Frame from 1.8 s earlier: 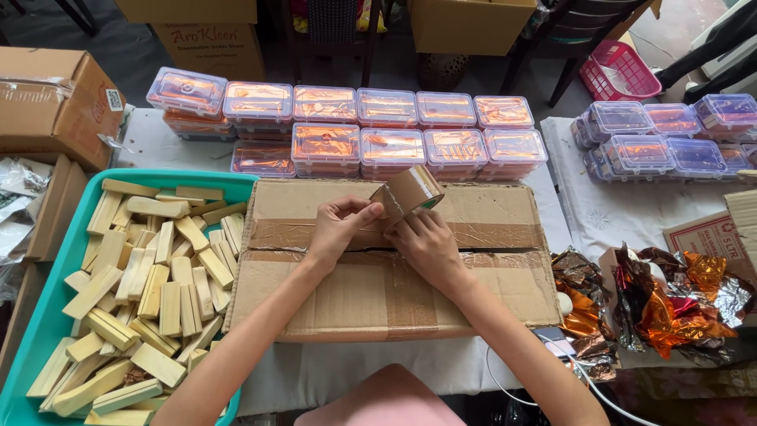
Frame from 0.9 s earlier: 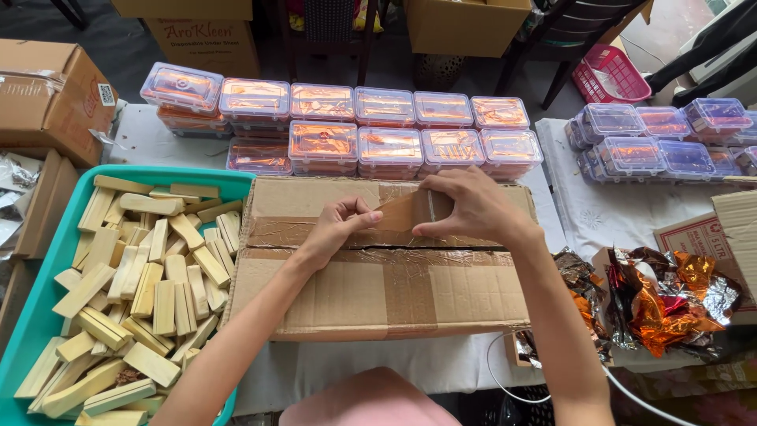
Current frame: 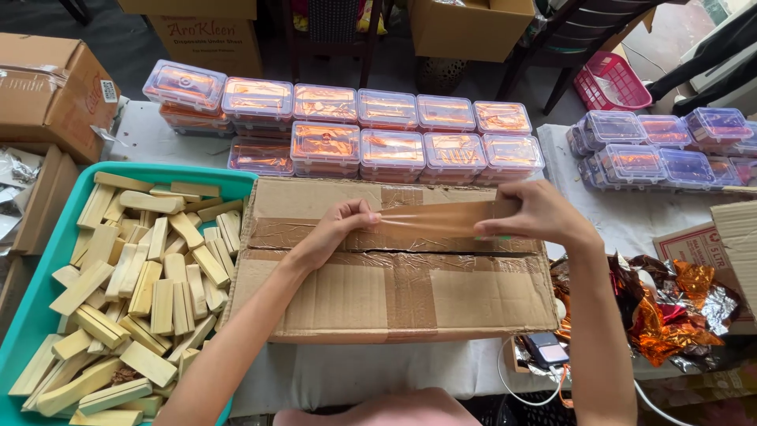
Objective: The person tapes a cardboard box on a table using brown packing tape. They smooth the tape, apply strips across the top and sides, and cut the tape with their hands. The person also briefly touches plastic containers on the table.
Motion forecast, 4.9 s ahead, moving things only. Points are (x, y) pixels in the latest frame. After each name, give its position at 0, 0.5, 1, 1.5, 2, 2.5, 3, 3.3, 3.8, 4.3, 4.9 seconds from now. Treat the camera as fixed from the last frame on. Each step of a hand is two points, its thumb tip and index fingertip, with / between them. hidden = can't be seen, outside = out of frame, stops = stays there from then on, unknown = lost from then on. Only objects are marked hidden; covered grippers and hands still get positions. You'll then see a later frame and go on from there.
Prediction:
roll of brown packing tape: (509, 224) (528, 237) (552, 250) (569, 258) (575, 247) (488, 223) (442, 227) (439, 233) stops
left hand: (375, 216)/(364, 225) (368, 216)/(353, 225) (357, 206)/(345, 212) (361, 222)/(349, 228) (357, 220)/(343, 225) (226, 219)/(215, 226) (186, 237)/(180, 245) (192, 237)/(186, 244) (212, 242)/(208, 252) (248, 226)/(236, 184) (310, 248)/(293, 190)
right hand: (482, 229)/(515, 223) (525, 234)/(524, 236) (571, 246)/(557, 239) (582, 254)/(580, 254) (540, 242)/(546, 216) (446, 218)/(447, 215) (391, 226)/(403, 224) (389, 230)/(405, 223) (387, 237)/(406, 229) (388, 241)/(410, 228) (445, 238)/(446, 227)

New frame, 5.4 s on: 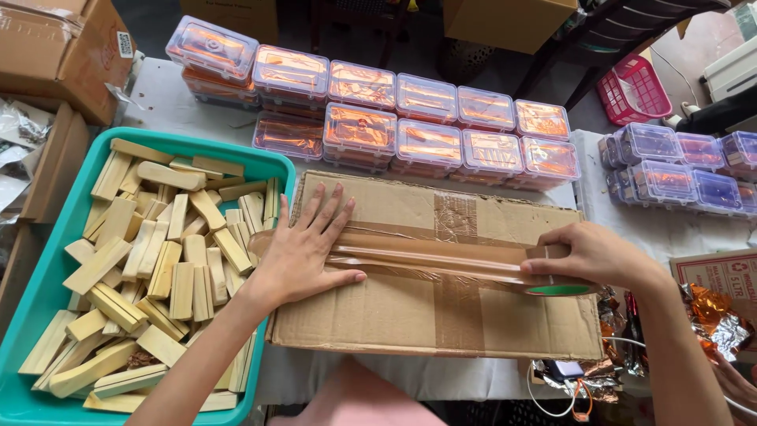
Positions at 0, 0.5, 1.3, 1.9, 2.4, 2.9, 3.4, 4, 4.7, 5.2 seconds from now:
roll of brown packing tape: (558, 272) (578, 286) (641, 293) (611, 285) (609, 277) (603, 275) (601, 276) (600, 275) (586, 282) (580, 286)
left hand: (362, 278)/(350, 198) (362, 278)/(353, 197) (361, 276)/(354, 196) (365, 274)/(360, 193) (365, 275)/(360, 193) (408, 325)/(411, 246) (465, 327)/(461, 246) (527, 329)/(543, 265) (574, 335)/(602, 279) (602, 295)/(621, 261)
right hand: (521, 270)/(542, 268) (593, 287)/(590, 285) (648, 290)/(639, 292) (594, 279)/(607, 287) (589, 272)/(602, 280) (584, 269)/(597, 276) (583, 268)/(596, 275) (588, 250)/(589, 267) (593, 253)/(586, 267) (589, 262)/(583, 271)

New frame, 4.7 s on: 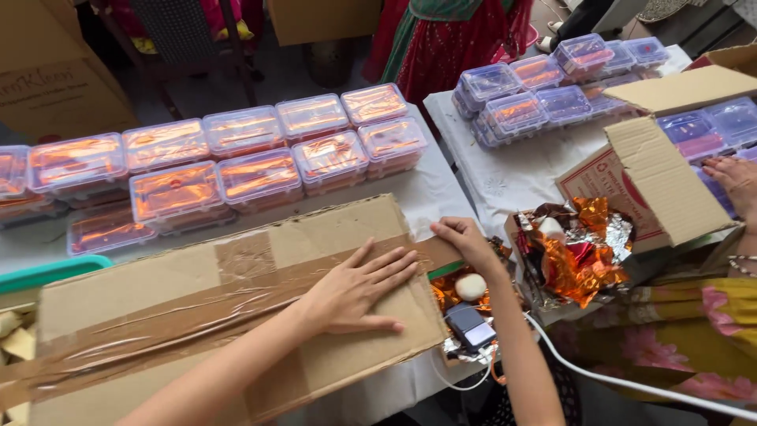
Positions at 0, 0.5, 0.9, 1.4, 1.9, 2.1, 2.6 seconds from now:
left hand: (403, 334)/(417, 263) (428, 276)/(436, 233) (428, 277)/(437, 237) (430, 277)/(437, 239) (429, 276)/(436, 239) (430, 276)/(438, 238) (434, 277)/(434, 231)
right hand: (434, 227)/(437, 241) (435, 236)/(436, 246) (435, 239)/(435, 247) (439, 240)/(437, 248) (434, 243)/(435, 251) (430, 247)/(430, 251) (440, 259)/(432, 253)

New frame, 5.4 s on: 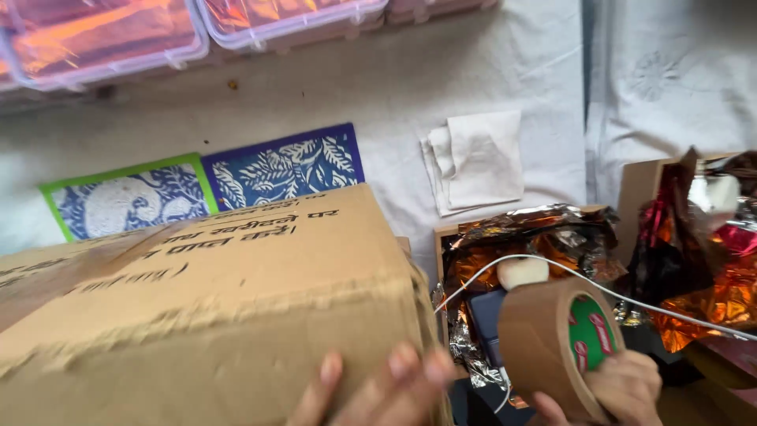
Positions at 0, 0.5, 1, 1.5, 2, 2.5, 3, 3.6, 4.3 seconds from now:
roll of brown packing tape: (561, 346) outside outside outside outside outside outside outside outside
left hand: outside/(434, 397) outside/(405, 413) outside/(397, 408) outside outside outside unknown
right hand: (537, 389)/(586, 386) outside outside outside outside outside outside outside outside

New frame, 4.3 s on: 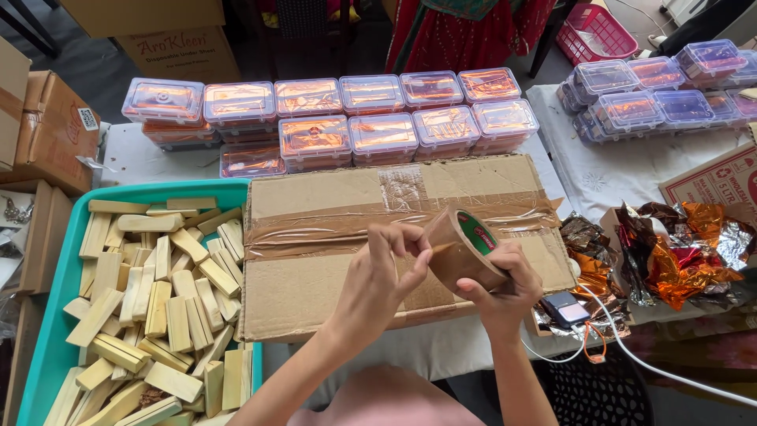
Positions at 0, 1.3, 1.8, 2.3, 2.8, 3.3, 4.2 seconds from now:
roll of brown packing tape: (466, 252) (447, 275) (438, 281) (447, 258) (434, 263) (436, 279) (464, 324)
left hand: (429, 255)/(397, 248) (436, 248)/(424, 218) (442, 239)/(436, 215) (456, 212)/(457, 199) (433, 169)/(431, 131) (445, 136)/(446, 92) (438, 93)/(421, 60)
right hand: (453, 281)/(483, 267) (446, 314)/(463, 281) (434, 321)/(450, 283) (440, 270)/(454, 239) (436, 303)/(439, 251) (460, 307)/(455, 282) (482, 373)/(474, 331)

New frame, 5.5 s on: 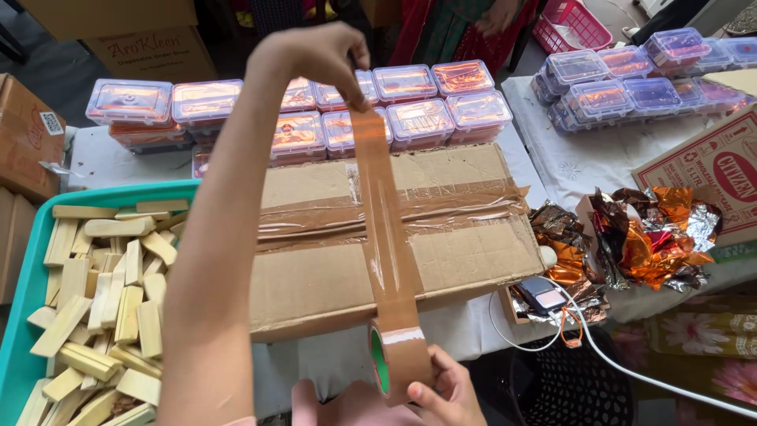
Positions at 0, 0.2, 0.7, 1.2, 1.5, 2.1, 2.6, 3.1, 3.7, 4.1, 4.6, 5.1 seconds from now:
roll of brown packing tape: (400, 361) (412, 356) (417, 355) (415, 352) (414, 354) (406, 343) (408, 344) (407, 348) (406, 355) stops
left hand: (362, 109)/(358, 70) (364, 119)/(358, 81) (359, 150)/(350, 124) (350, 127)/(354, 124) (391, 189)/(382, 147) (393, 202)/(380, 143) (421, 260)/(404, 207) (427, 282)/(404, 212) (420, 313)/(405, 255) (407, 383)/(389, 356) (420, 382)/(407, 372) (422, 381)/(404, 372)
right hand: (412, 388)/(405, 360) (420, 384)/(416, 360) (431, 371)/(425, 349) (430, 371)/(427, 354) (430, 372)/(426, 355) (416, 359)/(416, 347) (415, 356)/(415, 349) (414, 356)/(415, 351) (415, 358)/(413, 351) (419, 364)/(410, 348) (425, 318)/(423, 308) (418, 313)/(412, 307)

